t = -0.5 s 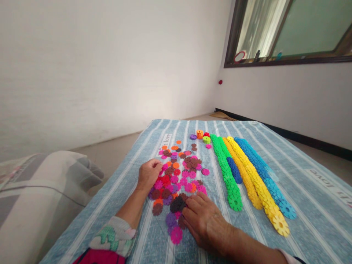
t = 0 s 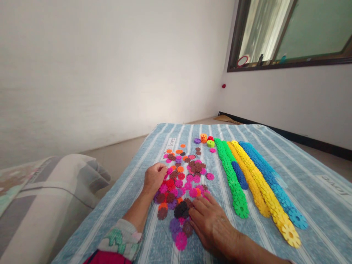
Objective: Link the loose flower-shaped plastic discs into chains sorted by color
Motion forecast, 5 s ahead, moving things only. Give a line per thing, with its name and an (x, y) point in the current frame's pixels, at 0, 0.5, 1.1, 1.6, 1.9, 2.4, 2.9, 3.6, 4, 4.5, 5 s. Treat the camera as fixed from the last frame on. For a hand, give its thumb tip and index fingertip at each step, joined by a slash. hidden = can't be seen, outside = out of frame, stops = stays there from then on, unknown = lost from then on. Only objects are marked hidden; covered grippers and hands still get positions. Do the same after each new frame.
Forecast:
orange flower disc: (197, 192) (197, 192) (197, 192) (197, 192) (197, 192) (197, 192) (197, 192) (197, 192) (200, 190) (198, 191) (196, 182)
black flower discs: (181, 210) (181, 210) (180, 212) (187, 209) (187, 208) (192, 209) stops
left hand: (166, 168)/(167, 170) (166, 168)/(167, 171) (166, 168)/(168, 171) (167, 168)/(168, 171) (167, 169)/(168, 172) (168, 169)/(169, 171) (180, 173)/(182, 176) (196, 195)/(195, 195) (196, 192)/(198, 192) (192, 193)/(196, 194) (192, 182)/(192, 183)
right hand: (192, 221)/(186, 213) (191, 221)/(190, 220) (190, 224)/(186, 221) (184, 234)/(186, 230) (182, 240)/(182, 224) (197, 210)/(196, 215) (195, 219)/(197, 227) (202, 237)/(200, 245) (202, 236)/(199, 242) (201, 233)/(197, 237) (201, 232)/(197, 236)

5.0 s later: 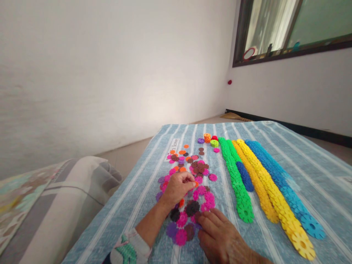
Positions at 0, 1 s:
orange flower disc: (196, 184) (184, 167)
left hand: (194, 183)/(193, 184) (184, 172)/(182, 173)

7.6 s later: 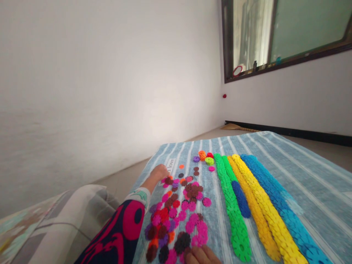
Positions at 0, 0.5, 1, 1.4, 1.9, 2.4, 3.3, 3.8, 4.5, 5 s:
brown flower disc: (194, 191) (194, 191) (194, 191) (194, 191) (194, 191) (194, 191) (195, 192) (198, 192) (203, 179) (201, 177)
left hand: (168, 175)/(167, 177) (169, 179)/(170, 181) (168, 187)/(170, 192) (167, 191)/(167, 197) (172, 197)/(173, 199) (191, 198)/(191, 196) (195, 197)/(196, 198) (198, 199)/(199, 198) (206, 184)/(205, 183) (212, 168)/(211, 168)

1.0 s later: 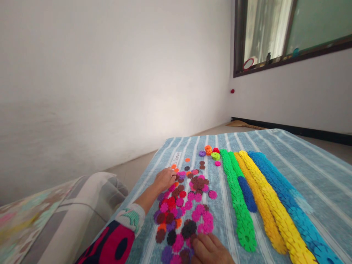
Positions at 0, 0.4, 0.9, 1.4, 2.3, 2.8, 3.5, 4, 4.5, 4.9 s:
brown flower disc: (200, 183) (200, 183) (200, 183) (200, 183) (200, 184) (204, 184) (209, 172) (207, 170) (205, 168) (203, 166)
left hand: (174, 177)/(176, 182) (173, 181)/(173, 186) (178, 186)/(178, 188) (196, 188)/(196, 187) (200, 188)/(201, 189) (203, 190)/(203, 189) (211, 177)/(210, 176) (217, 162)/(216, 162) (216, 163)/(215, 162) (212, 188)/(213, 186)
right hand: (194, 248)/(187, 246) (192, 251)/(189, 251) (195, 250)/(194, 258) (191, 250)/(193, 257) (190, 253)/(194, 260) (189, 254)/(193, 259) (184, 251)/(190, 253) unknown

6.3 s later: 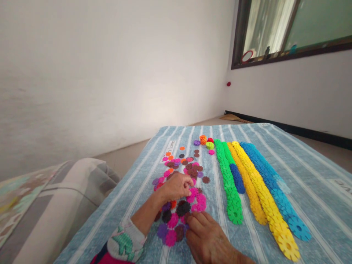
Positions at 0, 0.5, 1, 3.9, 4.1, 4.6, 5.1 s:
magenta flower disc: (192, 192) (195, 192) (193, 189) (211, 150) stops
left hand: (189, 195)/(192, 191) (192, 196)/(193, 196) (191, 193)/(189, 191) (208, 151)/(210, 153) (207, 152)/(210, 152) (203, 159)/(205, 161) (196, 191)/(197, 191)
right hand: (185, 238)/(185, 238) (186, 239)/(185, 239) (191, 241)/(186, 240) (173, 227)/(179, 227) (172, 229)/(178, 227) (177, 229)/(184, 231) (180, 239)/(183, 234)

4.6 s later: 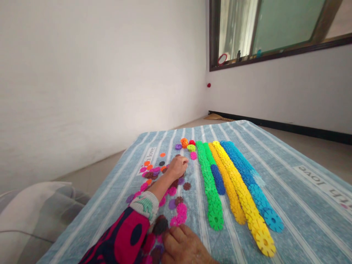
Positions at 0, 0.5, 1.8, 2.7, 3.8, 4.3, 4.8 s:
small bunch of magenta discs: (181, 213) (181, 213) (183, 217) (187, 215) (194, 155) stops
left hand: (185, 165)/(188, 168) (177, 204)/(179, 204) (182, 219)/(179, 216) (185, 216)/(188, 219) (190, 158)/(193, 157) (189, 160)/(191, 159) (173, 179)/(175, 183)
right hand: (156, 256)/(165, 256) outside/(163, 260) outside outside unknown

